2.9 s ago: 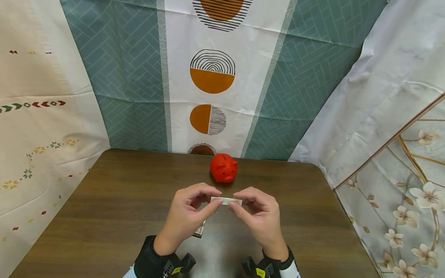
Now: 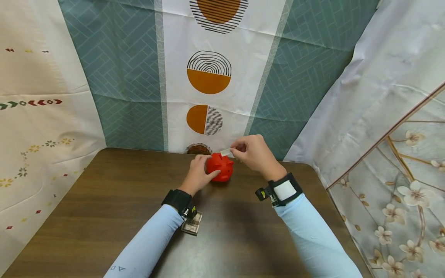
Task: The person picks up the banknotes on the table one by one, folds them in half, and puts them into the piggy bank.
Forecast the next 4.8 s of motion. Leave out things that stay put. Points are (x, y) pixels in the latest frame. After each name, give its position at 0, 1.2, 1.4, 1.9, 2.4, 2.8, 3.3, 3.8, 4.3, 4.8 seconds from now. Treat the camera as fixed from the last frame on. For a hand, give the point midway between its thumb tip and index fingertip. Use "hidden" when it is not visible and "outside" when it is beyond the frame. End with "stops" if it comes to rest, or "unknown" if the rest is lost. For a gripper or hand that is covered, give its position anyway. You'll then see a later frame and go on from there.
left hand: (214, 164) (216, 162) (216, 162) (216, 162) (216, 162) (216, 162) (215, 162) (214, 163) (192, 192) (189, 230)
right hand: (229, 151) (222, 150) (222, 150) (224, 152) (220, 153) (215, 156) (213, 157) (214, 159) (198, 179) (186, 219)

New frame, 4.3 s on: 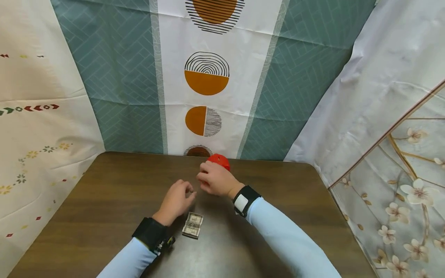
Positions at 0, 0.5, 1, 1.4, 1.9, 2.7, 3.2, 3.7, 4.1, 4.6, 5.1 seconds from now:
brown patterned banknote: (193, 225) (191, 225) (189, 226) (196, 196) (218, 185) (224, 185) (225, 185) (224, 185) (225, 183) stops
left hand: (192, 195) (189, 233) (188, 229) (194, 202) (205, 186) (203, 185) stops
right hand: (198, 181) (186, 222) (188, 221) (194, 198) (221, 182) (237, 183) (239, 184) stops

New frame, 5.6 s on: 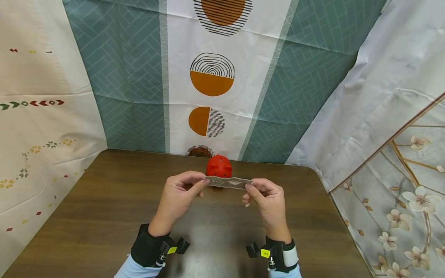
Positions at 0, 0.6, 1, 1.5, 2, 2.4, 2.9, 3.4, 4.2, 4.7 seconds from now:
brown patterned banknote: (228, 182) (227, 186) (228, 185) (227, 194) (226, 203) (227, 192) (227, 190) (225, 193) (227, 202) (226, 202)
left hand: (206, 182) (207, 181) (206, 184) (211, 185) (217, 189) (219, 189) (216, 187) (215, 185) (216, 195) (217, 192)
right hand: (245, 187) (245, 186) (245, 188) (239, 193) (231, 198) (236, 190) (235, 187) (233, 187) (236, 194) (234, 194)

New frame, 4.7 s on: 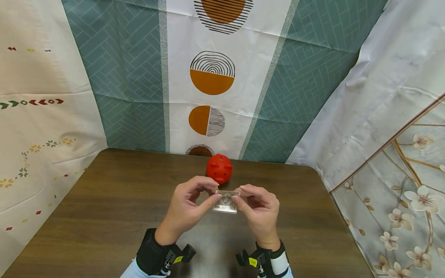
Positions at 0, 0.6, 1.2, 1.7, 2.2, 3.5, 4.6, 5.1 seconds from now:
right hand: (234, 194) (227, 197) (228, 198) (228, 199) (231, 195) (224, 195) (227, 196) (231, 191)

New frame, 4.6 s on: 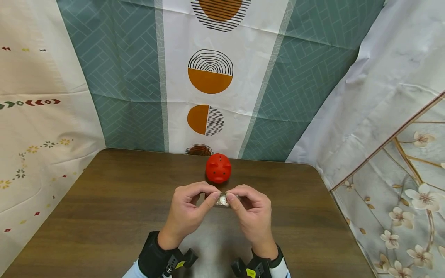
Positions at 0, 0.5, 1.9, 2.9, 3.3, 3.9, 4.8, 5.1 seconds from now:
brown patterned banknote: (223, 200) (224, 196) (223, 204) (225, 204) (226, 203) (224, 185) (227, 194) (226, 197)

